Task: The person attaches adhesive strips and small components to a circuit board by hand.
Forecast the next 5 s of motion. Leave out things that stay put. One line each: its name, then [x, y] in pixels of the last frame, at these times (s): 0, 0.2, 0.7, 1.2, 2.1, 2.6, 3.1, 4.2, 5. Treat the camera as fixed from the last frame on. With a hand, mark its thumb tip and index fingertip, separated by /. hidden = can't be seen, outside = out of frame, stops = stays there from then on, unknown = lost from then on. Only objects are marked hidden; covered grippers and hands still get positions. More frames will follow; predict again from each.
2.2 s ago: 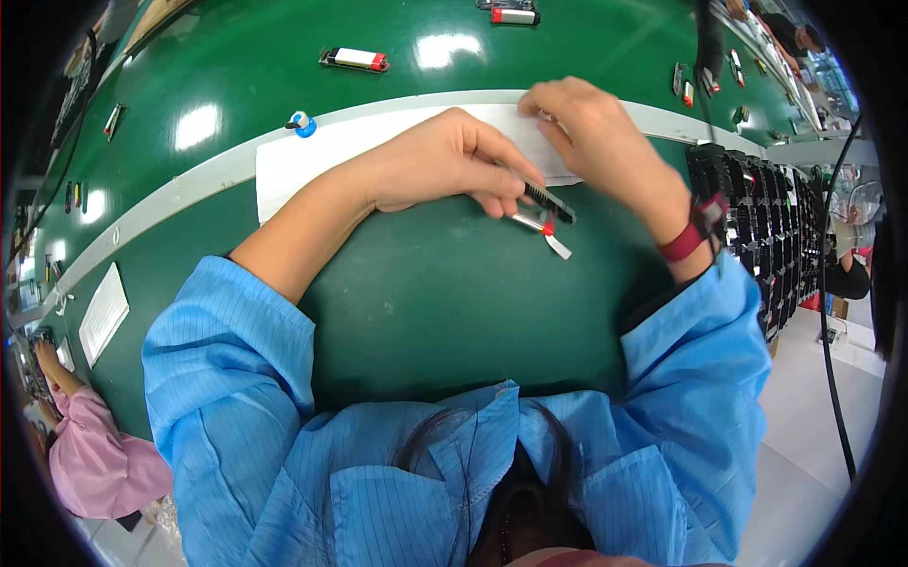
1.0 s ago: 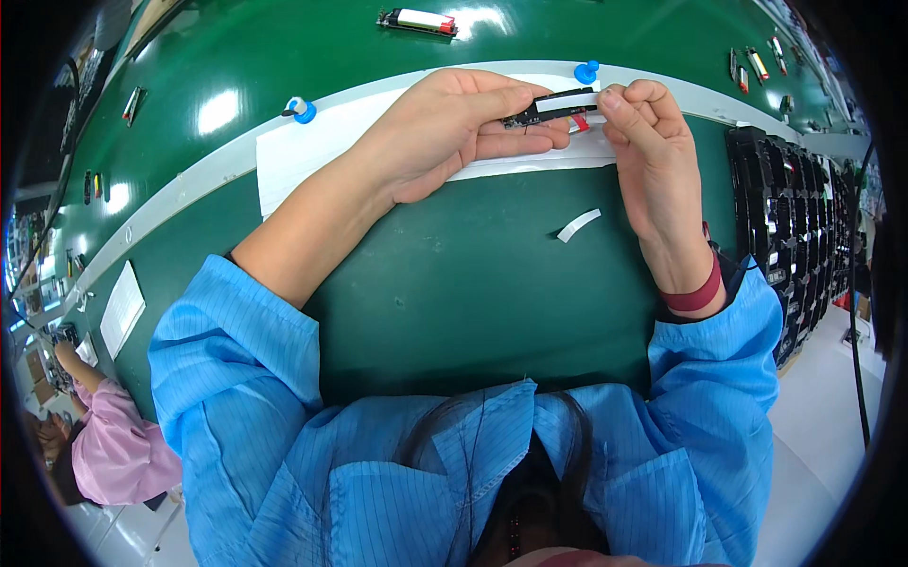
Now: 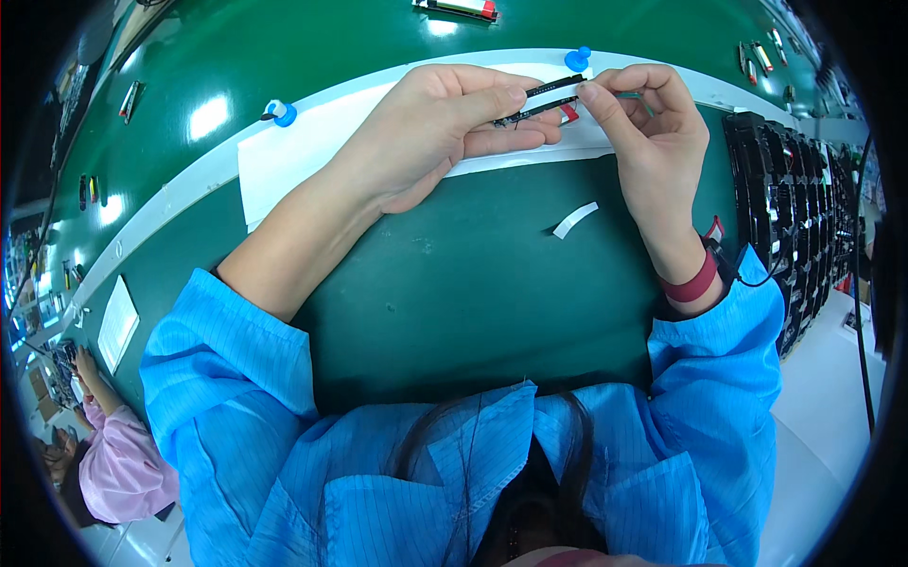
black circuit board with wired battery: [542, 103] [550, 107] [545, 72] [530, 76] [539, 79] [533, 71] [540, 88] [528, 79] [515, 134]
white adhesive strip: [549, 98] [555, 104] [553, 76] [541, 88] [576, 82] hidden hidden hidden hidden
left hand: [523, 84]/[547, 95] [533, 100]/[551, 100] [552, 124]/[556, 77] [539, 134]/[540, 73] [547, 98]/[563, 81] [497, 61]/[538, 61] [533, 115]/[549, 92] [555, 139]/[566, 105] [516, 198]/[540, 164]
right hand: [591, 90]/[607, 84] [604, 85]/[617, 64] [586, 56]/[584, 19] [573, 55]/[569, 28] [615, 65]/[617, 50] [619, 76]/[575, 24] [575, 82]/[587, 24] [579, 69]/[598, 31] [603, 131]/[585, 130]

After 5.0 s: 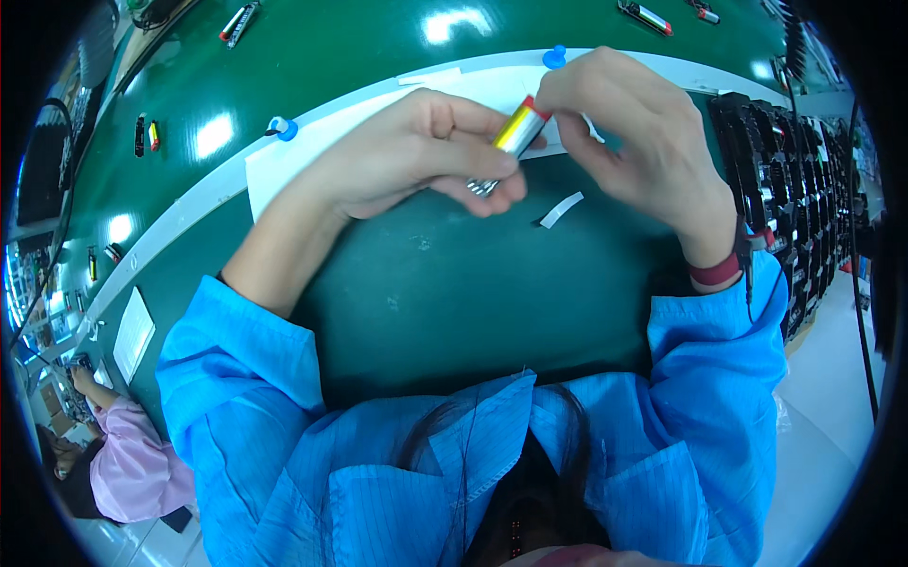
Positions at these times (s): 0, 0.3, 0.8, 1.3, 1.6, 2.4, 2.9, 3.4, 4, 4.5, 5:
black circuit board with wired battery: [514, 139] [538, 139] outside hidden hidden hidden hidden hidden hidden hidden hidden
black circuit board with wired battery: hidden hidden hidden hidden [503, 65] [509, 109] [504, 106] [501, 108] [508, 112] [491, 106] [518, 93]
white adhesive strip: hidden hidden hidden hidden hidden [527, 97] [516, 90] [511, 96] [513, 103] [499, 79] [520, 86]
left hand: [512, 169]/[533, 149] [512, 165]/[514, 137] outside outside/[302, 0] [478, 54]/[475, 48] [480, 85]/[513, 95] [476, 82]/[510, 89] [478, 85]/[513, 92] [488, 98]/[517, 98] [507, 86]/[512, 129] [517, 112]/[523, 127]
right hand: [578, 108]/[560, 103] [578, 56]/[576, 49] [530, 96]/[530, 90] [555, 66]/[548, 59] [546, 84]/[523, 65] [565, 72]/[570, 57] [560, 71]/[571, 66] [549, 84]/[565, 77] [553, 85]/[571, 70] [527, 97]/[533, 74] [544, 92]/[547, 65]

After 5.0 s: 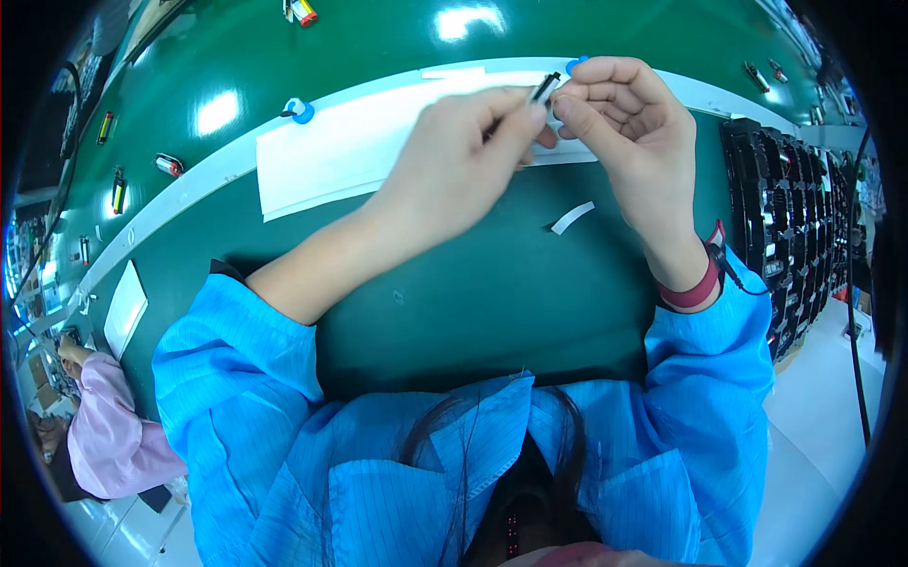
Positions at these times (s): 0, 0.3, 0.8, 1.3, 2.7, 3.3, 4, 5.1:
black circuit board with wired battery: [542, 96] [550, 118] [538, 114] [541, 111] [534, 127] [540, 126] [539, 145] hidden
white adhesive strip: [545, 89] [553, 118] [542, 111] [616, 33] hidden hidden hidden hidden
left hand: [540, 117]/[541, 129] [549, 151]/[559, 108] [532, 149]/[542, 97] [533, 117]/[572, 105] [515, 139]/[537, 120] [527, 147]/[542, 123] [539, 150]/[554, 142] outside
right hand: [569, 101]/[575, 72] [582, 106]/[586, 72] [570, 95]/[570, 66] [661, 35]/[655, 19] [553, 113]/[559, 56] [547, 112]/[564, 63] [582, 114]/[580, 78] [564, 90]/[559, 72]

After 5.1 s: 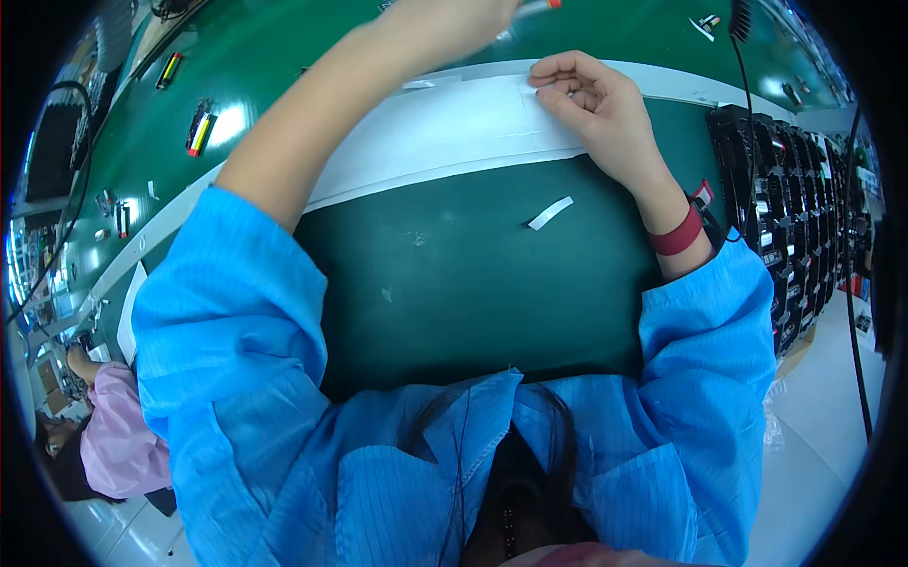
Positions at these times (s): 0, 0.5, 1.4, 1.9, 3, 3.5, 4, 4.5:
black circuit board with wired battery: [531, 10] [474, 106] [476, 127] [461, 137] [474, 141] [474, 147] [454, 141] [470, 143]
white adhesive strip: hidden hidden [493, 126] [467, 128] [475, 135] [474, 123] [454, 120] [470, 126]
left hand: outside [438, 109]/[466, 95] [436, 104]/[474, 108] [424, 116]/[462, 114] [445, 147]/[465, 124] [463, 154]/[480, 157] [457, 133]/[469, 172] [474, 158]/[510, 132]
right hand: [548, 95]/[543, 80] [527, 99]/[515, 78] [537, 118]/[530, 94] [510, 113]/[510, 95] [512, 117]/[523, 88] [493, 134]/[509, 99] [494, 161]/[492, 132] [506, 121]/[507, 74]

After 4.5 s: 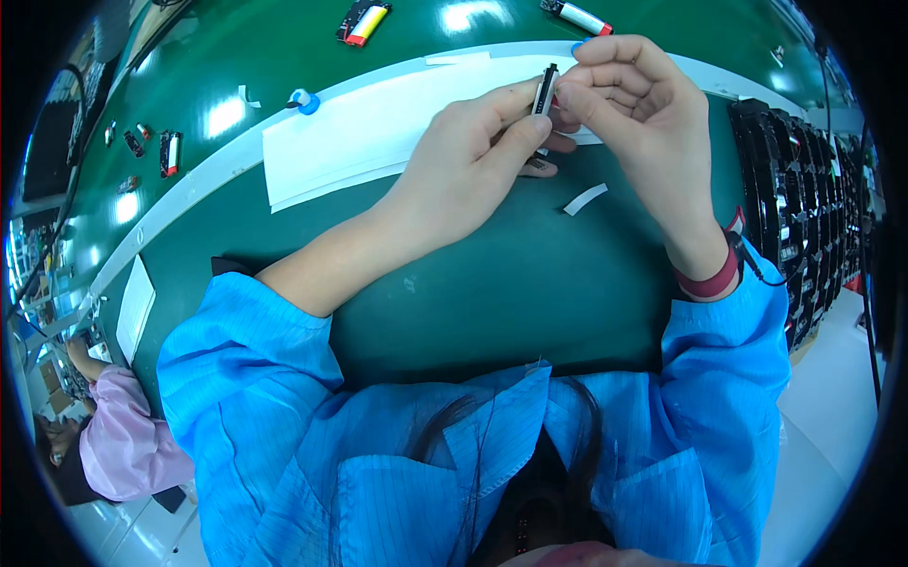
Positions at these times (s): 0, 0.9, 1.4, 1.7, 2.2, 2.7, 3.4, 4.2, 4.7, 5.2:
black circuit board with wired battery: [543, 105] [563, 112] [547, 88] [536, 90] [557, 111] [557, 128] [534, 116] [529, 129] [541, 94] [553, 60]
white adhesive strip: [545, 91] [573, 107] [634, 40] [689, 30] stops
left hand: [550, 114]/[572, 103] [558, 145]/[559, 92] [537, 91]/[559, 83] [505, 73]/[546, 74] [523, 112]/[558, 109] [538, 142]/[556, 122] [542, 139]/[557, 125] [518, 127]/[541, 135] outside [604, 8]/[625, 6]
right hand: [576, 89]/[577, 55] [595, 90]/[588, 53] [645, 47]/[644, 32] [603, 81]/[562, 45] [621, 85]/[565, 41] [562, 105]/[571, 51] [561, 98]/[575, 60] [583, 116]/[575, 101] [551, 99]/[548, 88] [576, 75]/[569, 64]

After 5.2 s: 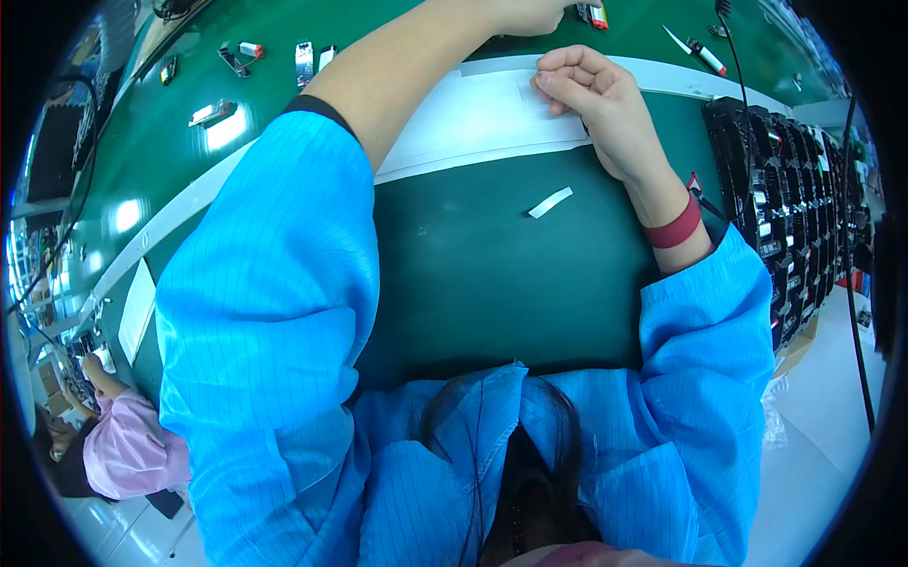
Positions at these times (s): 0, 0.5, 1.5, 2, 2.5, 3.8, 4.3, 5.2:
black circuit board with wired battery: [510, 77] [520, 43] stops
black circuit board with wired battery: [593, 14] [637, 10] [486, 123] [486, 120] [491, 120] [501, 124] [496, 168] [502, 135]
white adhesive strip: hidden hidden hidden [510, 72] [547, 82] [507, 116] [499, 159] [507, 132]
left hand: [576, 7]/[597, 4] outside [471, 132]/[501, 109] [476, 113]/[505, 89] [456, 104]/[483, 99] [468, 110]/[502, 112] [479, 141]/[513, 143] [506, 162]/[514, 139]
right hand: [545, 81]/[537, 70] [541, 84]/[534, 73] [545, 113]/[523, 96] [513, 118]/[540, 23] [556, 77]/[576, 19] [539, 100]/[564, 82] [541, 134]/[527, 110] [529, 112]/[533, 77]

